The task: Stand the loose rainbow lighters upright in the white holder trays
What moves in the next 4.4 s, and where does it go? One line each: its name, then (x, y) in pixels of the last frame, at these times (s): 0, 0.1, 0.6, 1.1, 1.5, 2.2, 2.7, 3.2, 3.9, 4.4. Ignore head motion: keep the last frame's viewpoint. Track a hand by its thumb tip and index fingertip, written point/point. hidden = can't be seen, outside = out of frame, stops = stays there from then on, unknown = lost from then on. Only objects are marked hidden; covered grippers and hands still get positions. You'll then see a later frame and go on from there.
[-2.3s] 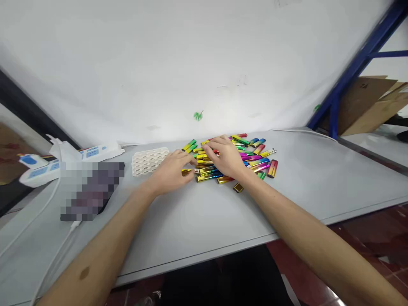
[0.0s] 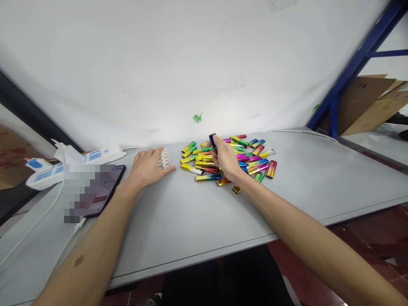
white holder tray: (155, 159) (155, 159) (207, 203) (205, 196) (199, 199) stops
blue and gold lighter: (214, 143) (216, 145) (221, 146) (221, 147) (221, 146) (209, 149) (184, 170) (179, 182) stops
left hand: (174, 166)/(163, 148) (173, 163)/(162, 147) (230, 226)/(217, 194) (230, 215)/(212, 190) (199, 161)/(196, 165) (193, 168)/(193, 164) (182, 162)/(185, 161) (185, 175)/(186, 167) (188, 169)/(189, 168) (187, 170)/(187, 166)
right hand: (215, 134)/(207, 149) (221, 129)/(212, 151) (221, 132)/(224, 151) (219, 135)/(221, 153) (222, 130)/(221, 153) (206, 139)/(203, 152) (186, 168)/(187, 163) (177, 183)/(168, 173) (220, 160)/(219, 158) (204, 153)/(206, 153)

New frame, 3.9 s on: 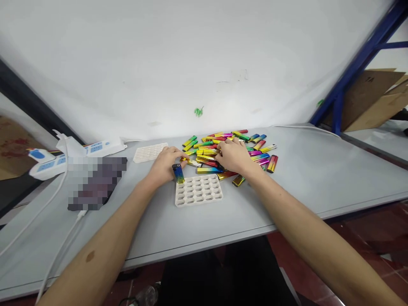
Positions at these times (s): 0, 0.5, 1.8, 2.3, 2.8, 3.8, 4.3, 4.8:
silver and gold lighter: hidden (205, 147) hidden (217, 145) (212, 149) (189, 171) stops
right hand: (220, 154)/(220, 153) (205, 145)/(207, 146) unknown

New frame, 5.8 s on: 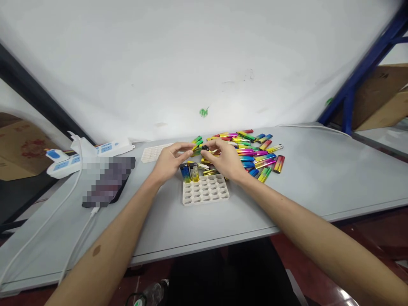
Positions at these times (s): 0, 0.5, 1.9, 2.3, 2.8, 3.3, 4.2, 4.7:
green and gold lighter: (198, 149) (224, 139) hidden (204, 167) (203, 170) stops
left hand: (195, 152)/(196, 147) (192, 147)/(195, 142) (192, 146)/(196, 155) (192, 148)/(194, 159) stops
right hand: (202, 151)/(204, 148) (216, 133)/(215, 138) unknown

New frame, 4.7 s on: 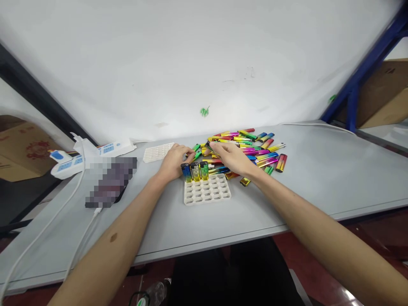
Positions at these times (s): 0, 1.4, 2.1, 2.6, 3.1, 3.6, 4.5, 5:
silver and gold lighter: (211, 147) (221, 150) (213, 166) (213, 170) stops
silver and gold lighter: hidden hidden (195, 156) (199, 151) (200, 152) (201, 152) (203, 150) (228, 145)
left hand: (193, 155)/(195, 159) (196, 158)/(196, 159) (194, 163)/(196, 163) (199, 153)/(192, 154) (201, 154)/(193, 155) (201, 154)/(193, 155) (202, 153)/(196, 152) (197, 157)/(195, 157)
right hand: (210, 143)/(210, 157) (217, 137)/(230, 154) (206, 151)/(215, 158) (208, 158)/(213, 160) (210, 156)/(217, 161) (210, 157)/(217, 161) (207, 153)/(209, 150) (223, 127)/(226, 139)

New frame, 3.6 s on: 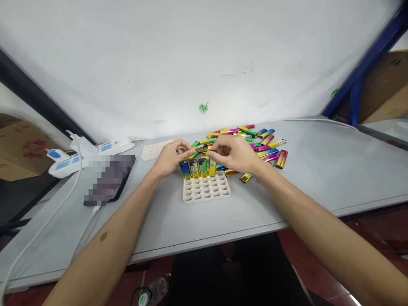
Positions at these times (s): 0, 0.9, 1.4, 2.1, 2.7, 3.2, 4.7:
silver and gold lighter: (200, 149) (201, 147) (227, 142) (224, 142) (224, 142) (220, 156) (220, 166)
green and gold lighter: hidden hidden hidden (185, 153) (185, 157) (182, 152) (203, 148)
left hand: (199, 151)/(191, 152) (200, 150)/(194, 150) (195, 154)/(194, 154) (192, 159)/(185, 161) (181, 168)/(186, 166) (188, 157)/(180, 156) (203, 151)/(200, 147)
right hand: (208, 154)/(215, 158) (205, 150)/(207, 147) (221, 122)/(225, 135) (221, 127)/(231, 152) (223, 131)/(232, 152) (208, 140)/(222, 152) (205, 152)/(205, 149)

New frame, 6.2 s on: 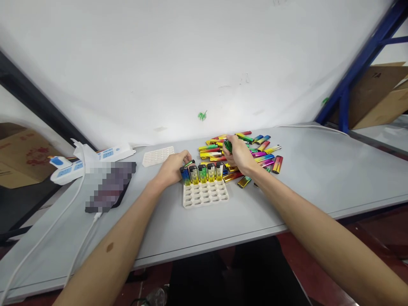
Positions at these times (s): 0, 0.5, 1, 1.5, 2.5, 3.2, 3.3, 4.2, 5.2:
green and gold lighter: (228, 146) (228, 146) (222, 144) (188, 176) (186, 180) stops
green and gold lighter: (190, 163) (188, 162) (188, 160) (189, 160) (192, 154) (199, 153) (200, 152) (225, 140) (230, 145)
left hand: (190, 168)/(190, 164) (192, 163)/(189, 160) (193, 160)/(196, 158) (191, 164)/(197, 160) (198, 153)/(193, 148) (200, 156)/(201, 150) (201, 156)/(202, 150) (196, 165)/(203, 158) (192, 170)/(195, 165)
right hand: (225, 135)/(231, 153) (225, 133)/(229, 153) (222, 130)/(224, 133) (181, 186)/(187, 179) (212, 145)/(209, 144) (204, 154)/(200, 149) (203, 154)/(200, 149) (224, 130)/(221, 143) (228, 135)/(234, 152)

